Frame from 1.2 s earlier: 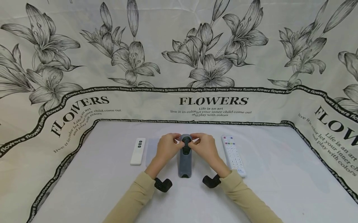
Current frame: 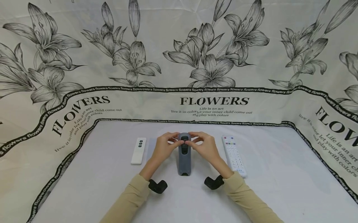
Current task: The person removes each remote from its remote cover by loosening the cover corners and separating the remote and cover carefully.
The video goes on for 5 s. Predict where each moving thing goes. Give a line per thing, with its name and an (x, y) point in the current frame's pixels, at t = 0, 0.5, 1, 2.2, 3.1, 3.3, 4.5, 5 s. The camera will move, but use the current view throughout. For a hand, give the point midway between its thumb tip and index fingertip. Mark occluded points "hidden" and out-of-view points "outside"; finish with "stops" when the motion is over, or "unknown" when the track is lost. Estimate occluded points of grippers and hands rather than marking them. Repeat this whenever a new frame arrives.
black remote control: (185, 154) (185, 155) (185, 155) (185, 146) (184, 142) stops
left hand: (188, 137) (187, 138) (185, 137) (188, 137) (185, 139) (185, 140) (184, 143) (185, 144)

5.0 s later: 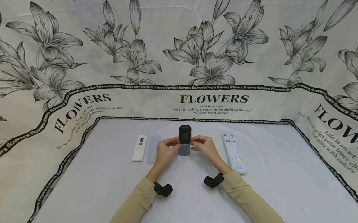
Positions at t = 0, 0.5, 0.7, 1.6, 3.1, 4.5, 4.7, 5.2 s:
left hand: (185, 142) (185, 143) (185, 143) (184, 145) stops
right hand: (197, 140) (196, 142) (197, 142) (196, 144) (197, 147) stops

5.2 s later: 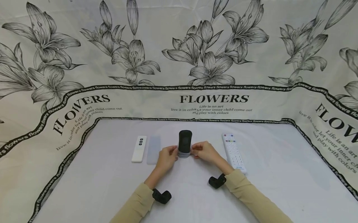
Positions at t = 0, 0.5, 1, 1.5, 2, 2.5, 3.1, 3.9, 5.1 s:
black remote control: (185, 143) (188, 144) (189, 145) (194, 158) (191, 160) (188, 155) (186, 155) (183, 155) (183, 158)
translucent silicone remote cover: (184, 155) (185, 155) (185, 154) (186, 144) (186, 143) (186, 136) (186, 138) (185, 139) (186, 141)
right hand: (196, 150) (197, 150) (198, 150) (197, 147) (195, 146) (199, 139) (200, 140) (197, 133) (197, 133)

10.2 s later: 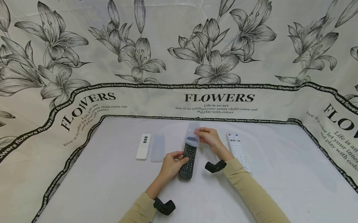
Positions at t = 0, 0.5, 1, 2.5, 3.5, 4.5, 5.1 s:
black remote control: (188, 159) (187, 157) (187, 154) stops
left hand: (192, 155) (191, 153) (190, 151) (186, 150) (193, 141) stops

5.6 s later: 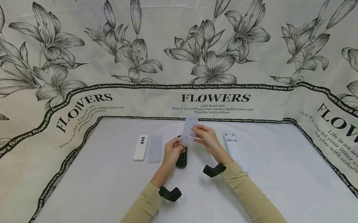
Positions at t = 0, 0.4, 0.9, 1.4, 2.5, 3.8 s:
translucent silicone remote cover: (189, 132) (190, 130) (190, 130) (192, 130) (196, 141) (197, 152)
left hand: (190, 143) (192, 141) (193, 142) (194, 141) (196, 147) (197, 159)
right hand: (199, 127) (200, 126) (200, 125) (201, 126) (206, 130) (206, 143)

